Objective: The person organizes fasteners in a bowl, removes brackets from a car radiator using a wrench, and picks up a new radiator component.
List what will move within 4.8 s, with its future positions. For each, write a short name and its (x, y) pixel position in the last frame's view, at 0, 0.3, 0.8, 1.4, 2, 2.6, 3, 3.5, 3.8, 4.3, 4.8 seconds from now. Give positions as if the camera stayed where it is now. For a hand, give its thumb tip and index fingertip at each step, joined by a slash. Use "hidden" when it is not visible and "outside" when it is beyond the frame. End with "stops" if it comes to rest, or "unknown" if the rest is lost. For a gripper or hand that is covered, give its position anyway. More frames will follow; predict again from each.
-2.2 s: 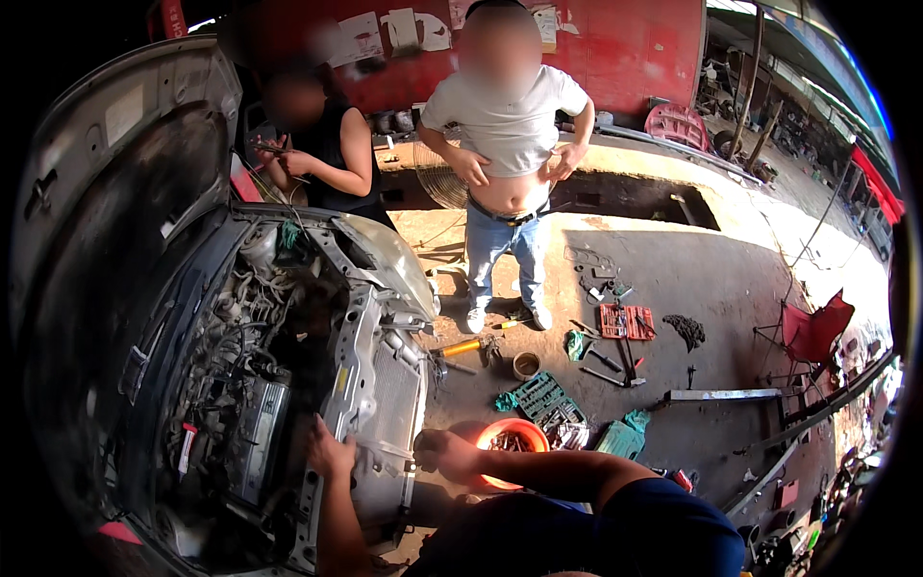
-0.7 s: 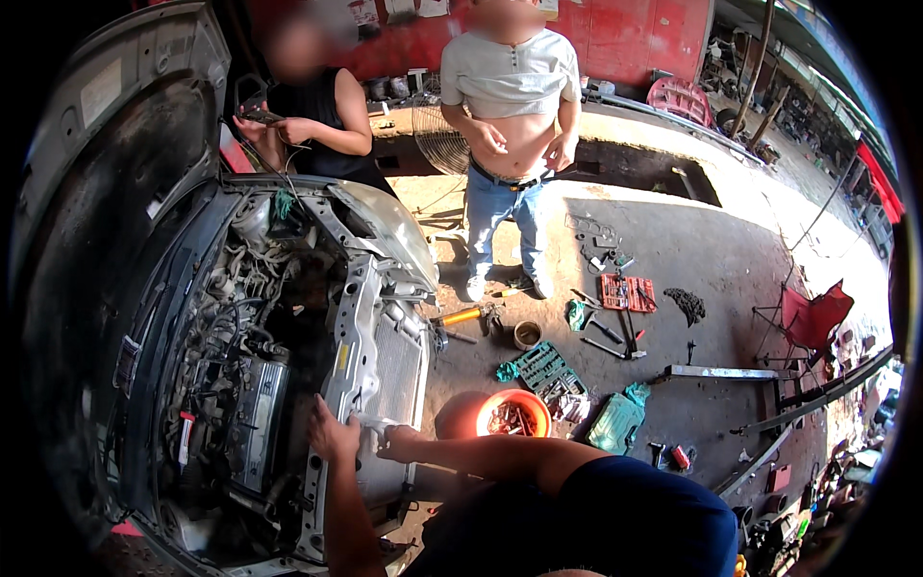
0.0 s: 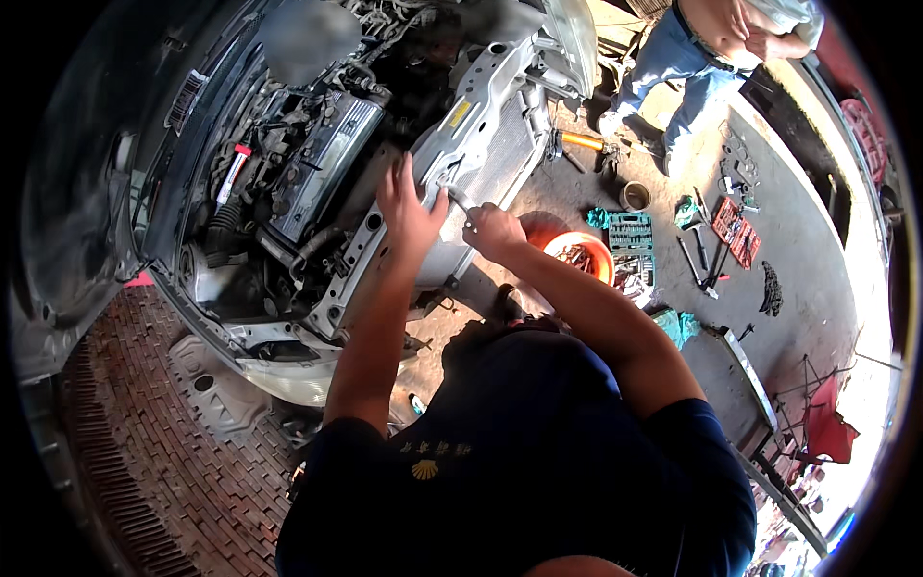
silver metal support bracket: (459, 203) (455, 209) (467, 205) (460, 216) (462, 217) (469, 218) (467, 219) (457, 211) (451, 209) (472, 235) (533, 288)
left hand: (440, 185)/(408, 153) (454, 236)/(467, 235) (465, 206)/(478, 210) (463, 207)/(483, 211) (466, 202)/(485, 208) (463, 205)/(477, 218) (466, 205)/(483, 209) (452, 204)/(470, 214) (446, 201)/(462, 215) (466, 225)/(482, 238) (531, 291)/(543, 294)
right hand: (467, 233)/(475, 224) (469, 237)/(475, 225) (477, 232)/(482, 218) (531, 191)/(512, 176) (582, 182)/(562, 169) (590, 243)/(584, 240) (621, 292)/(618, 290) (612, 334)/(611, 333) (624, 337)/(622, 337) (631, 341)/(625, 345) (589, 316)/(590, 320)

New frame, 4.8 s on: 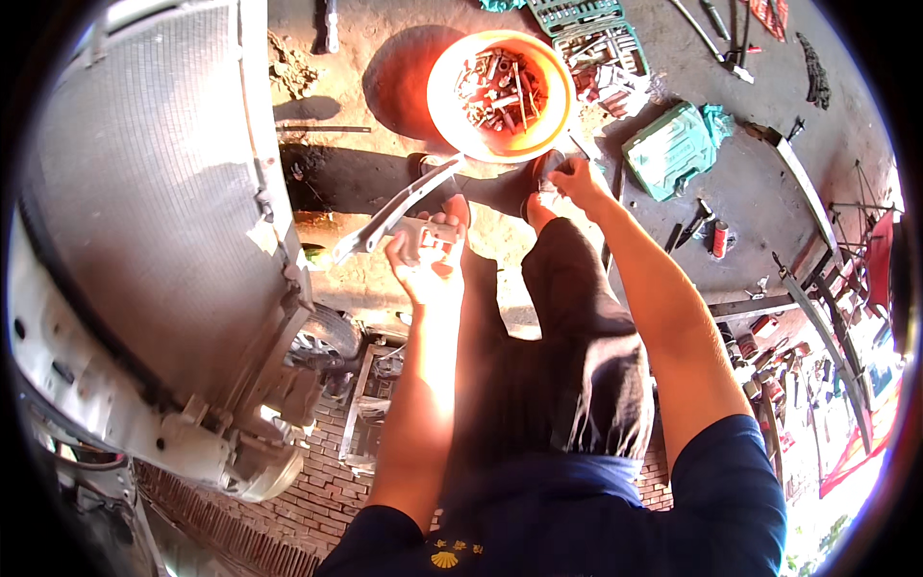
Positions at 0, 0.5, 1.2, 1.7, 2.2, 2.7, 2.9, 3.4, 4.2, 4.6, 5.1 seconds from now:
silver metal support bracket: (397, 219) (391, 190) (379, 165) (377, 161) (379, 155) (364, 237) (293, 332) (218, 311) (169, 264) (134, 273) (133, 278)
small dark bolt: hidden hidden hidden hidden hidden hidden hidden (320, 441) (128, 441) (96, 347) (96, 351)
left hand: (394, 232)/(424, 215) (394, 198)/(415, 185) (387, 172)/(407, 159) (386, 171)/(404, 155) (389, 165)/(410, 150) (374, 264)/(400, 240) (305, 360)/(331, 323) (202, 311)/(233, 288) (155, 262)/(180, 252) (140, 276)/(160, 247) (142, 276)/(163, 248)
right hand: (548, 174)/(554, 176) (504, 136)/(511, 131) (478, 131)/(480, 122) (484, 70)/(492, 63) (504, 92)/(514, 90) (587, 236)/(594, 233) (566, 258)/(570, 249) (334, 462)/(328, 434) (135, 462)/(125, 433) (102, 357)/(94, 334) (102, 362)/(96, 339)

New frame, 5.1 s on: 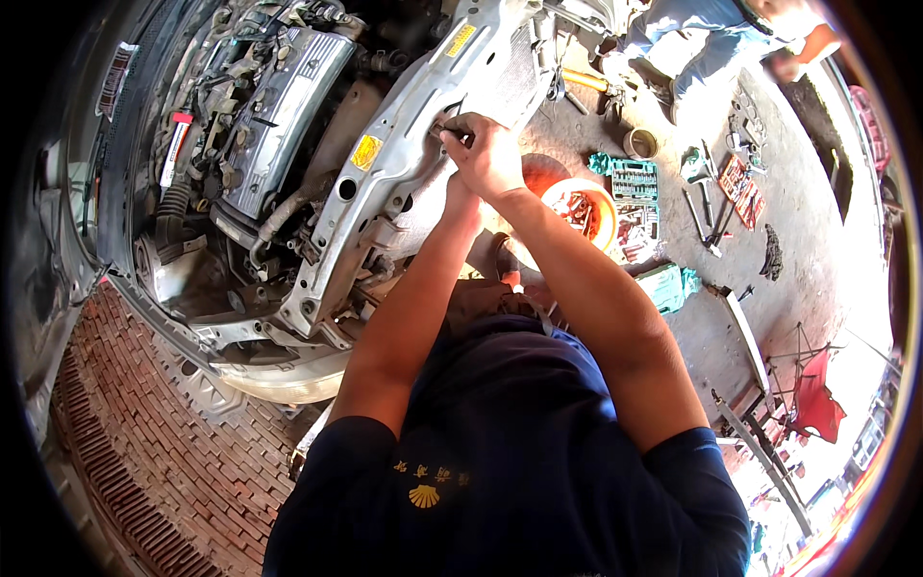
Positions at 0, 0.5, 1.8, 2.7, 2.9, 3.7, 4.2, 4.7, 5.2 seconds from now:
silver metal support bracket: (440, 137) (455, 132) hidden hidden hidden hidden (458, 137) (464, 147) (462, 143)
left hand: (468, 145)/(489, 149) (475, 144)/(494, 149) (483, 146)/(496, 151) (491, 140)/(501, 146) (489, 141)/(498, 147) (495, 144)/(501, 149) (492, 152)/(501, 157) (495, 148)/(490, 141) (485, 146)/(501, 160)
right hand: (448, 136)/(454, 126) (451, 132)/(456, 123) (450, 138)/(455, 128) (445, 133)/(456, 120) (446, 133)/(455, 127) (453, 123)/(467, 112) (449, 132)/(465, 111) stops

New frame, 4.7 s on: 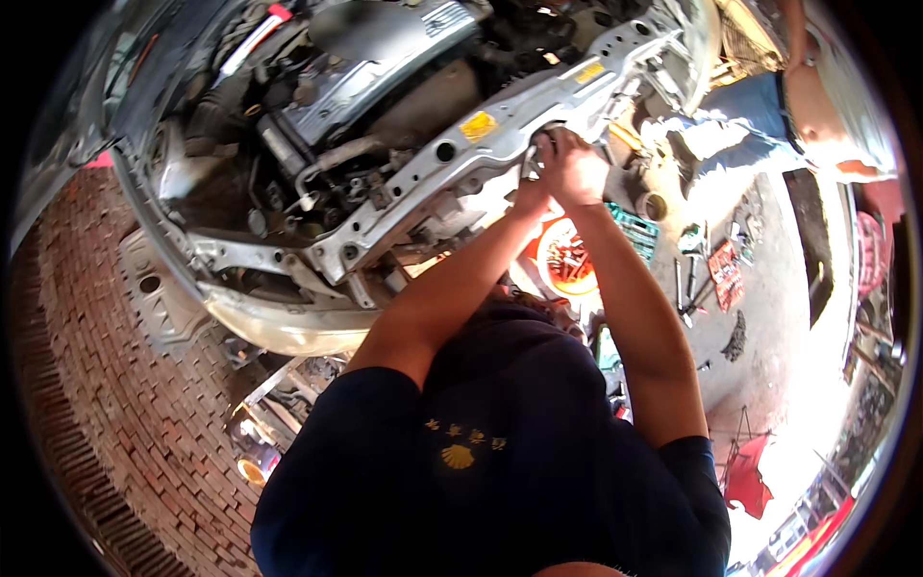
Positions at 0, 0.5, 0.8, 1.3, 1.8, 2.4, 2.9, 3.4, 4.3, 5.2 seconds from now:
silver metal support bracket: (531, 159) (530, 156) (532, 146) (528, 137) hidden hidden hidden hidden hidden hidden
left hand: (559, 171)/(552, 163) (554, 166)/(556, 183) (560, 167)/(562, 174) (555, 166)/(560, 173) (552, 167)/(557, 170) (549, 165)/(555, 164) (555, 165)/(564, 164) (552, 166)/(562, 162) (548, 163)/(557, 158) (547, 168)/(559, 167)

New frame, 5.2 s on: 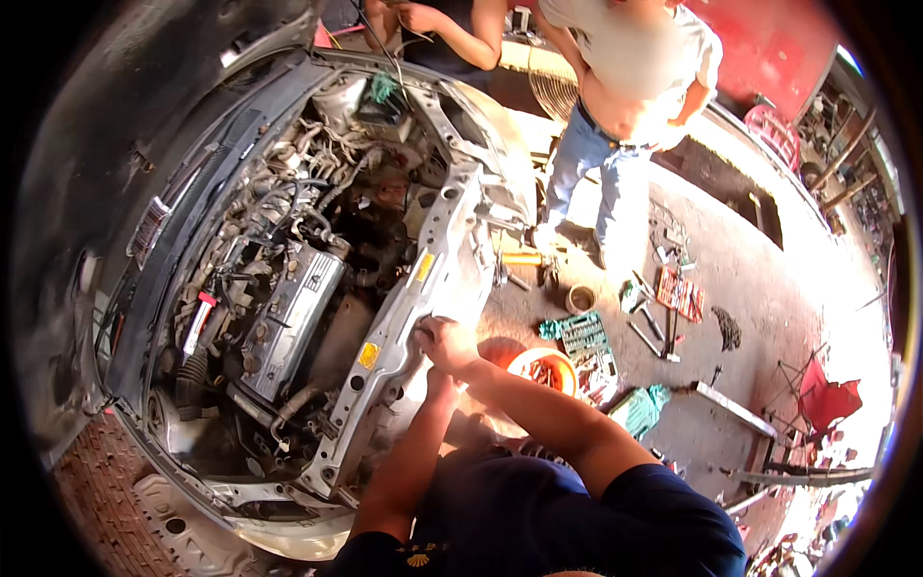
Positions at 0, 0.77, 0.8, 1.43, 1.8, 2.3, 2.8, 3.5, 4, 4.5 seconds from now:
silver metal support bracket: hidden hidden hidden hidden hidden (423, 355) (404, 356) (391, 358) stops
left hand: (444, 350)/(454, 343) (457, 342)/(464, 341) (457, 342)/(463, 341) (457, 348)/(465, 350) (451, 349)/(459, 347) (437, 349)/(446, 353) (458, 393)/(457, 399) (432, 362)/(429, 367) stops
right hand: (419, 337)/(421, 327) (427, 334)/(433, 325) (426, 334)/(432, 326) (422, 338)/(426, 322) (420, 339)/(424, 327) (456, 323)/(457, 319) (564, 438)/(561, 446) (554, 472)/(551, 478) stops

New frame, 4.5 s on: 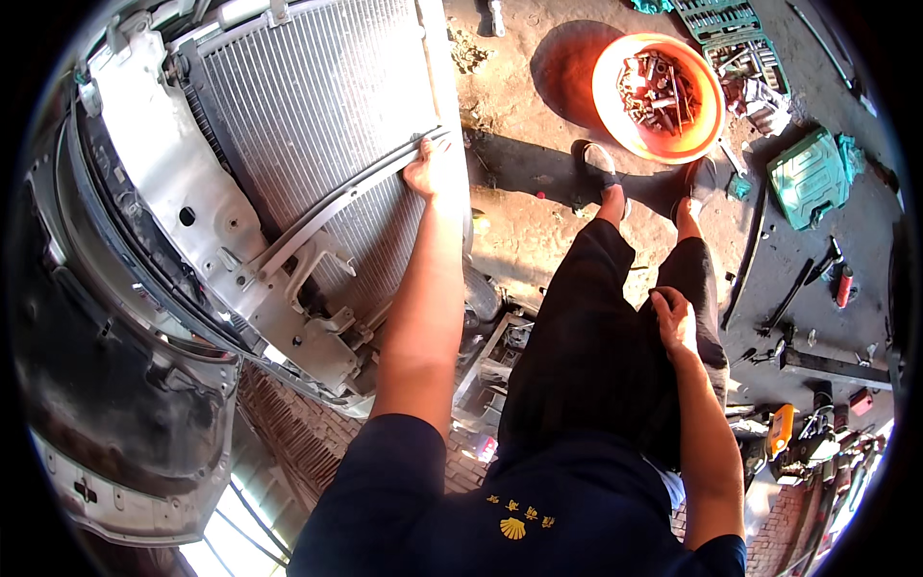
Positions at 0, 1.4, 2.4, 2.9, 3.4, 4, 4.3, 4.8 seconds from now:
silver metal support bracket: (335, 205) (339, 191) (351, 187) (352, 183) (357, 179) (354, 188) stops
left hand: (434, 136)/(436, 132) (422, 141)/(442, 147) (432, 140)/(445, 145) (434, 139)/(437, 133) (433, 138)/(439, 139) (421, 148)/(428, 155) (410, 150)/(411, 158) (415, 149)/(417, 157)
right hand: (656, 294)/(654, 296) (677, 242)/(678, 245) (675, 201)/(680, 204) (670, 194)/(675, 198) (663, 170)/(670, 175) (668, 141)/(685, 131) (650, 112)/(676, 104) (662, 147)/(674, 142)

